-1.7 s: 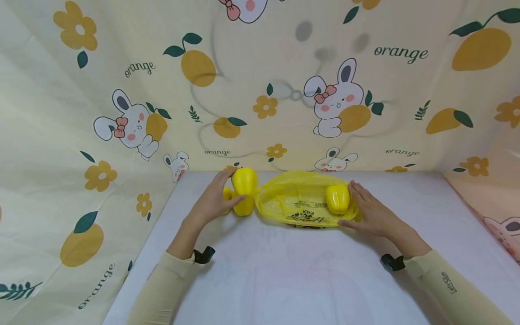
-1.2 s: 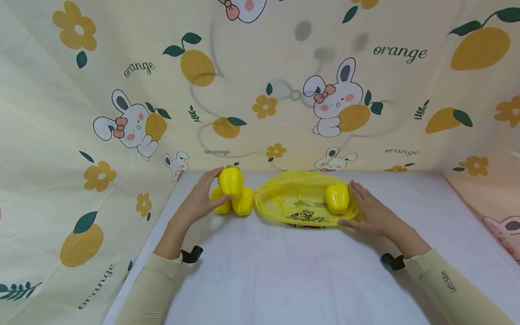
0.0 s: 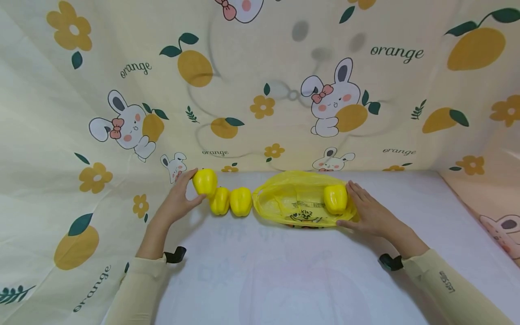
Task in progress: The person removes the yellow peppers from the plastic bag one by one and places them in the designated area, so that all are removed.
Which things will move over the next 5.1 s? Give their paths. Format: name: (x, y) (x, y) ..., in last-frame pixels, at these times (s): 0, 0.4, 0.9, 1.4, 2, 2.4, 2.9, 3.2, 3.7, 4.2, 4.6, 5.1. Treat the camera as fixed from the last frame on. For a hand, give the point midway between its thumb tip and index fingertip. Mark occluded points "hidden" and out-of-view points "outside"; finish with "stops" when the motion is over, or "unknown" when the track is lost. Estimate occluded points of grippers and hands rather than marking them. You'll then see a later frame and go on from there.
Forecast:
yellow bell pepper: (205, 181) (198, 185) (197, 190) (199, 195) stops
left hand: (206, 183) (200, 185) (199, 191) (202, 195) (202, 198) (203, 199) (203, 199) (203, 198) (204, 197) (211, 192) (224, 188) (242, 184)

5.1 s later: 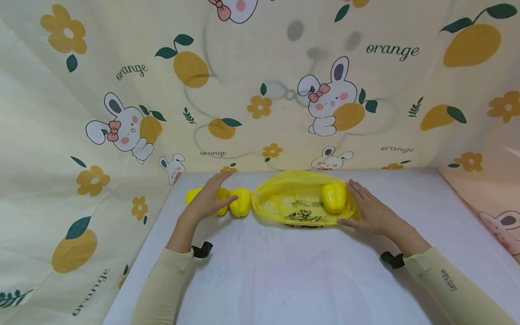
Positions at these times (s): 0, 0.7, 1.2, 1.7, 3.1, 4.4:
left hand: (241, 185) (265, 187) (279, 188) (293, 191) (329, 199) (338, 197)

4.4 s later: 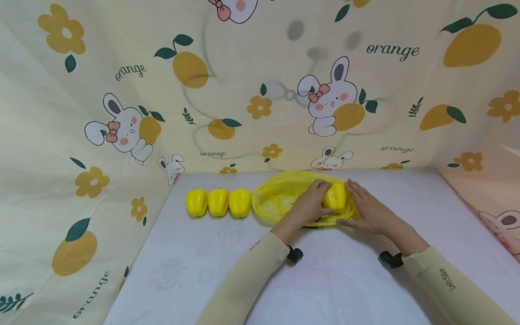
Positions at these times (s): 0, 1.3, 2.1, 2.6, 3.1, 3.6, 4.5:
yellow bell pepper: (334, 197) (330, 196) (316, 190) (297, 188) (282, 186) (267, 184) (233, 181)
left hand: (339, 198) (333, 197) (318, 193) (300, 190) (284, 188) (270, 186) (236, 183)

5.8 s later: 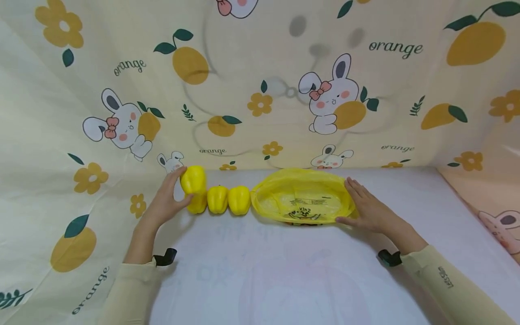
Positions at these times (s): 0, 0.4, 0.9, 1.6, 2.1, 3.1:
yellow bell pepper: (193, 180) (184, 183) (175, 186) (172, 193) (173, 197) (178, 200)
left hand: (195, 182) (186, 185) (176, 188) (174, 194) (175, 197) (181, 201)

